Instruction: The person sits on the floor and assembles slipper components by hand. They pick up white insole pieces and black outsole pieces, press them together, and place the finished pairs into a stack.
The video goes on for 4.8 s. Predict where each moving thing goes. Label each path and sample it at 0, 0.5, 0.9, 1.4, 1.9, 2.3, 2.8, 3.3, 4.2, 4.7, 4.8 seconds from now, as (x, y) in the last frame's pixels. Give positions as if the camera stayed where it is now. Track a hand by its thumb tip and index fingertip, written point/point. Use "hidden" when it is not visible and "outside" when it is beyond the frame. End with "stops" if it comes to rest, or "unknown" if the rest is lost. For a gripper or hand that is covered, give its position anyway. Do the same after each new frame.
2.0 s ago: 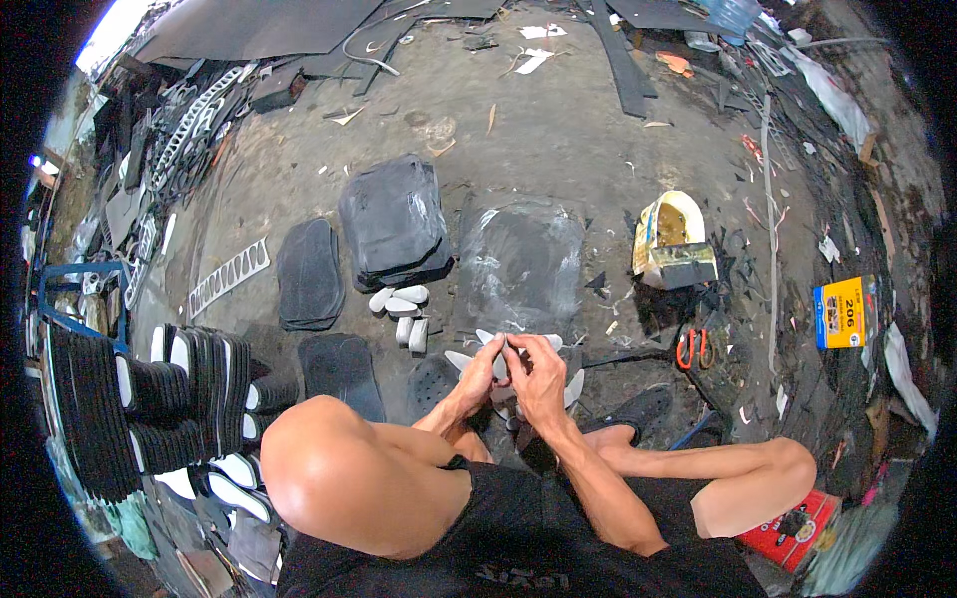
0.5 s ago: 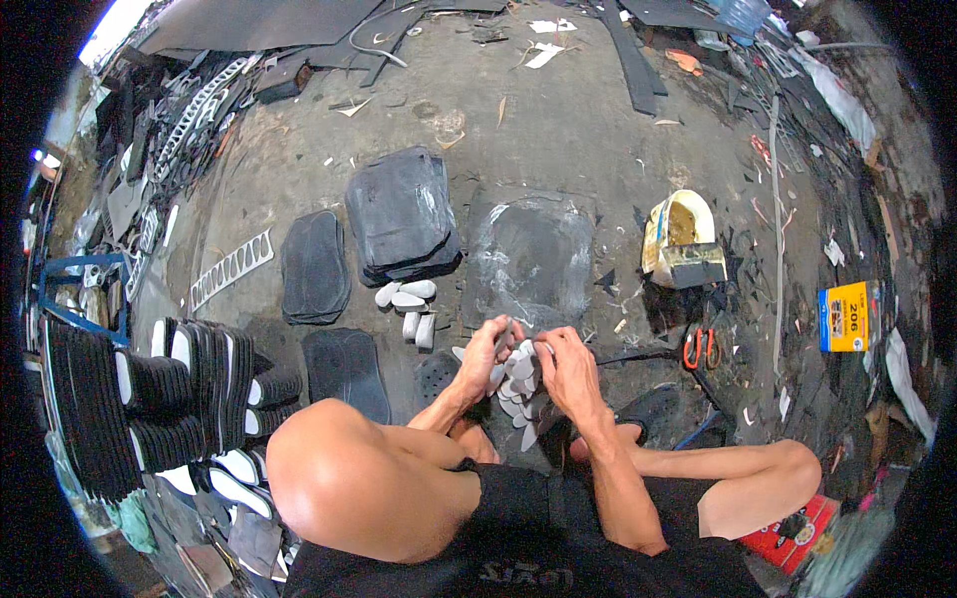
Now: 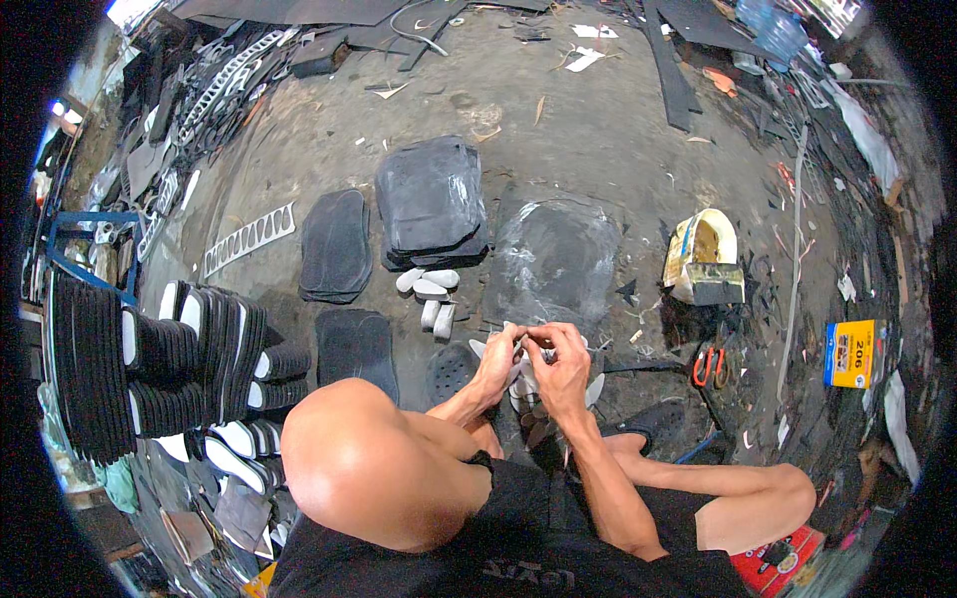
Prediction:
stack of white teardrop pieces: (429, 289) (429, 289) (429, 289) (429, 289) (464, 292) (516, 348) (520, 350) (513, 354) (520, 346) (519, 359) (511, 348)
left hand: (515, 326)/(535, 336) (531, 320)/(547, 334) (551, 341)/(550, 338) (509, 324)/(509, 300) (466, 306)/(461, 291) (516, 332)/(527, 348) (517, 328)/(530, 347) (513, 335)/(523, 348) (517, 322)/(530, 337) (521, 337)/(534, 350) (507, 327)/(522, 343)
right hand: (529, 343)/(535, 331) (552, 353)/(558, 342) (571, 357)/(571, 353) (573, 351)/(577, 345) (526, 355)/(543, 350) (520, 361)/(523, 353) (532, 364)/(556, 363) (556, 353)/(564, 355) (565, 333)/(566, 334) (535, 357)/(538, 348) (574, 334)/(579, 334)

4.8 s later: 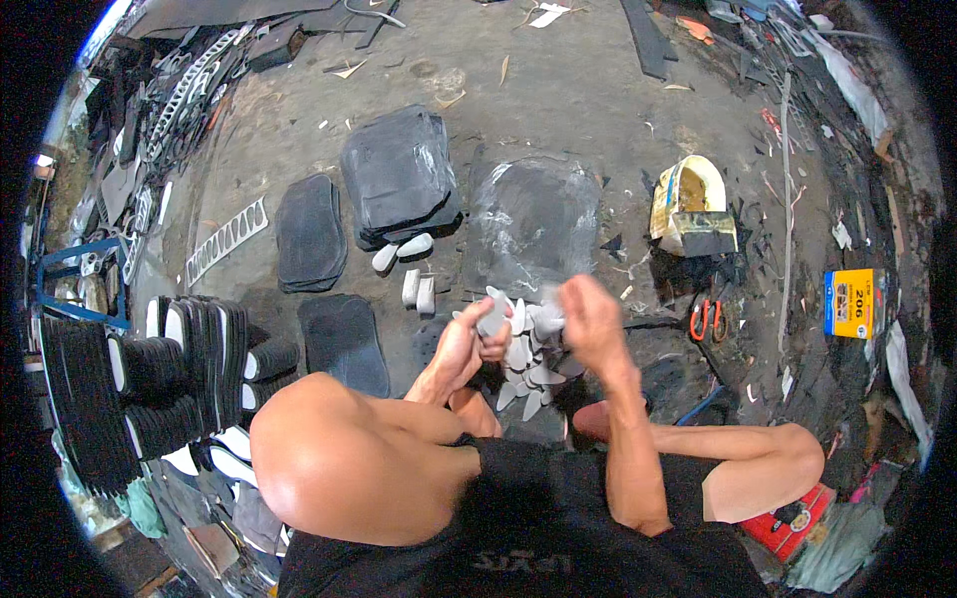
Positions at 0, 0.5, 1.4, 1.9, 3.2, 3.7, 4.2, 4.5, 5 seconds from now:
stack of white teardrop pieces: (490, 318) (498, 334) (502, 313) (501, 319) (523, 310) hidden hidden hidden hidden
double stack of white teardrop pieces: (419, 292) (419, 292) (419, 292) (419, 292) (419, 292) (428, 289) (481, 315) (486, 325) (490, 307)
left hand: (486, 297)/(503, 311) (498, 305)/(517, 327) (497, 293)/(510, 311) (501, 295)/(514, 315) (515, 303)/(529, 309) (443, 293)/(413, 267) (487, 308)/(493, 303) (487, 309)/(499, 310) (495, 293)/(504, 290)
right hand: (556, 297)/(562, 296) (505, 337)/(507, 318) (552, 294)/(553, 302) (505, 330)/(509, 311) (582, 288)/(584, 287) (563, 306)/(580, 312) (481, 348)/(506, 333) (493, 345)/(506, 334) (514, 332)/(530, 325)

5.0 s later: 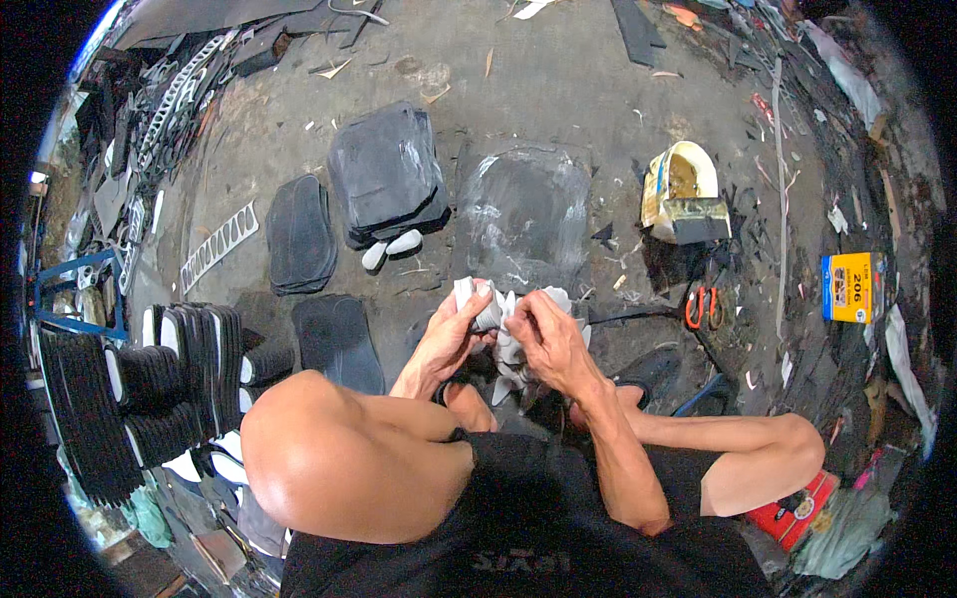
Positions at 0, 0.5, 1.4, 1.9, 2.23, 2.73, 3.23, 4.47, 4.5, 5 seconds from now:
double stack of white teardrop pieces: (477, 303) (468, 309) (485, 326) (479, 324) (478, 319) (474, 318) (482, 329) (479, 321) (482, 322) (482, 314)
left hand: (484, 289)/(494, 285) (468, 290)/(487, 291) (489, 296)/(506, 303) (487, 295)/(504, 299) (481, 298)/(503, 305) (480, 297)/(500, 306) (493, 300)/(505, 311) (480, 291)/(504, 313) (477, 290)/(502, 311) (484, 289)/(510, 289)
right hand: (504, 328)/(520, 320) (552, 296)/(573, 298) (503, 323)/(506, 316) (492, 329)/(493, 314) (540, 296)/(555, 297) (552, 285)/(565, 287) (496, 329)/(498, 315) (544, 301)/(561, 299) (537, 308)/(559, 304) (549, 297)/(565, 296)

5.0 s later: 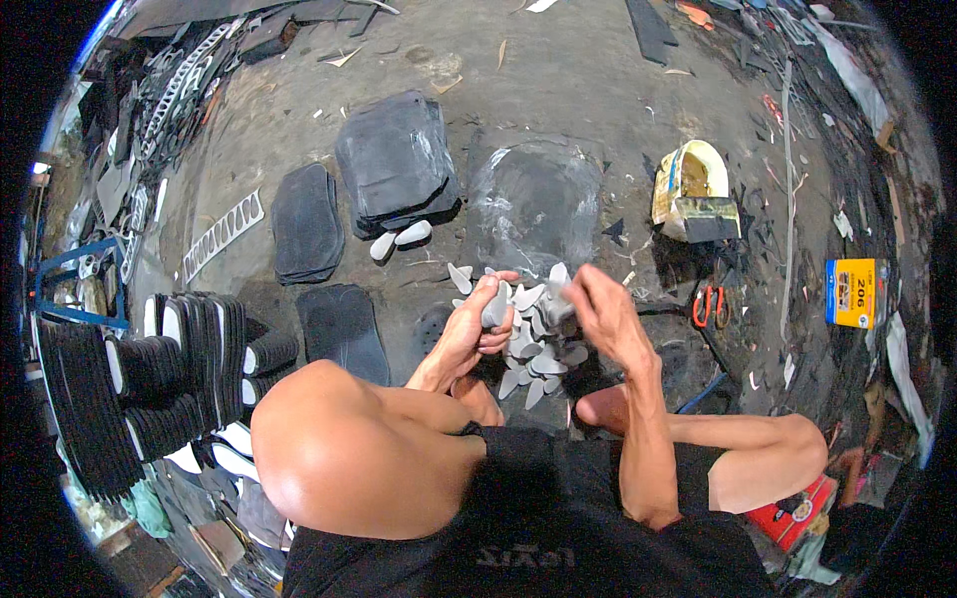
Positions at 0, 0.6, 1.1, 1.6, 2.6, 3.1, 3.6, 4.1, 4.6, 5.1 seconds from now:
double stack of white teardrop pieces: (495, 306) (495, 316) (498, 321) (488, 318) (505, 341) hidden hidden hidden hidden hidden
stack of white teardrop pieces: (383, 245) (383, 245) (383, 245) (383, 245) (383, 245) (383, 245) (471, 299) (497, 313) (498, 334) (498, 337)
left hand: (494, 280)/(520, 281) (490, 290)/(513, 295) (495, 293)/(513, 305) (485, 292)/(511, 302) (511, 299)/(530, 324) (471, 273)/(459, 250) (467, 301)/(478, 298) (500, 287)/(515, 310) (507, 298)/(520, 318) (506, 299)/(520, 325)
right hand: (560, 291)/(575, 290) (541, 318)/(555, 311) (550, 318)/(564, 308) (576, 294)/(587, 294) (511, 339)/(504, 319) (574, 303)/(590, 305) (497, 339)/(518, 313) (574, 287)/(572, 287) (505, 335)/(509, 318) (512, 328)/(514, 315)

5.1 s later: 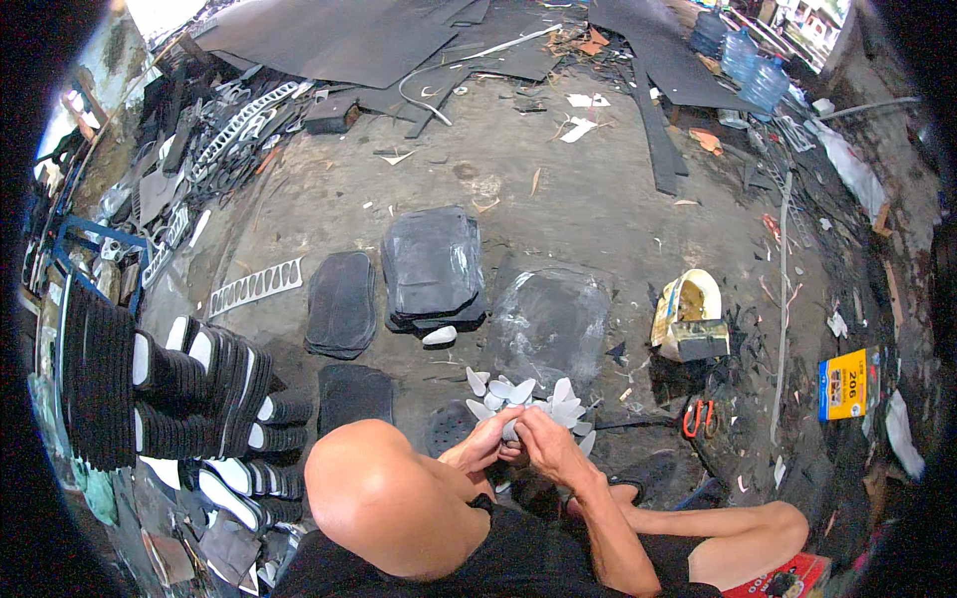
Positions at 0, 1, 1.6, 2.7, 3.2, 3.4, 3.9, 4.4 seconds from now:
stack of white teardrop pieces: (510, 432) (535, 352) (557, 357) (542, 380) (526, 374) (533, 368) (558, 385) (540, 377)
left hand: (518, 404)/(527, 428) (532, 366)/(536, 354) (528, 365)/(534, 359) (533, 359)/(554, 371) (518, 356)/(538, 355) (517, 350)/(536, 344) (548, 370)/(564, 365) (532, 362)/(542, 360)
right hand: (521, 428)/(524, 417) (549, 391)/(557, 369) (552, 384)/(562, 363) (541, 397)/(545, 383) (599, 398)/(603, 393) (563, 418)/(568, 410) (573, 381)/(579, 389) (538, 415)/(552, 398)

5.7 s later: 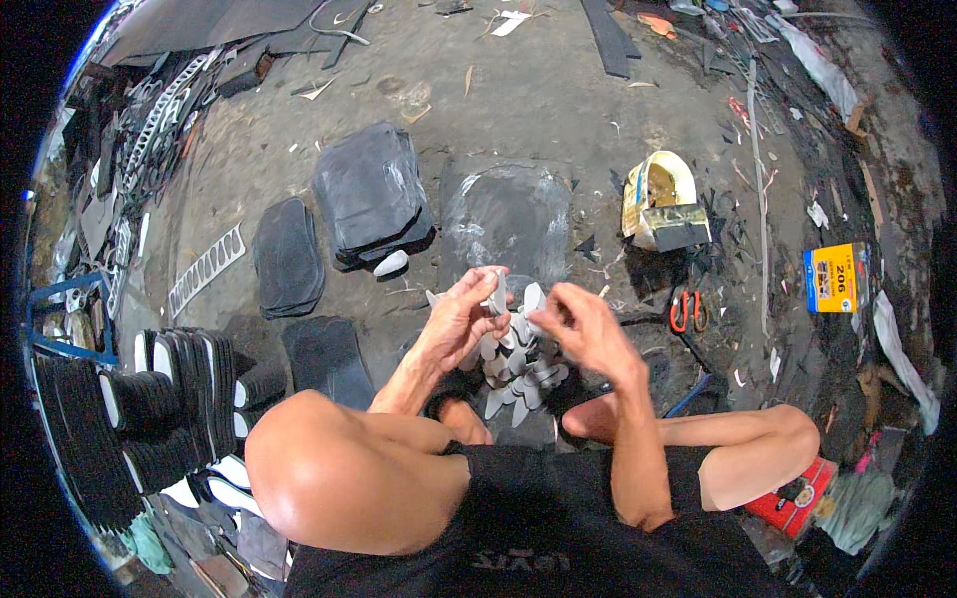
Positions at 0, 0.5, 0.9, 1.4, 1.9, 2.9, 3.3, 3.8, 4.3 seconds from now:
stack of white teardrop pieces: (496, 293) (503, 280) (512, 287) (499, 279) (532, 272) (534, 274) (533, 276) (532, 285) (540, 282)
left hand: (490, 277)/(505, 274) (505, 296)/(511, 269) (517, 308)/(512, 272) (498, 280)/(489, 267) (518, 292)/(519, 287) (523, 305)/(519, 295) (523, 308)/(520, 296) (527, 323)/(524, 302) (526, 306)/(526, 298)
right hand: (541, 311)/(557, 310) (611, 259)/(613, 263) (533, 297)/(536, 269) (519, 310)/(523, 297) (516, 305)/(529, 301) (531, 300)/(535, 297) (528, 303)/(532, 303) (531, 313)/(537, 309) (542, 295)/(541, 305)

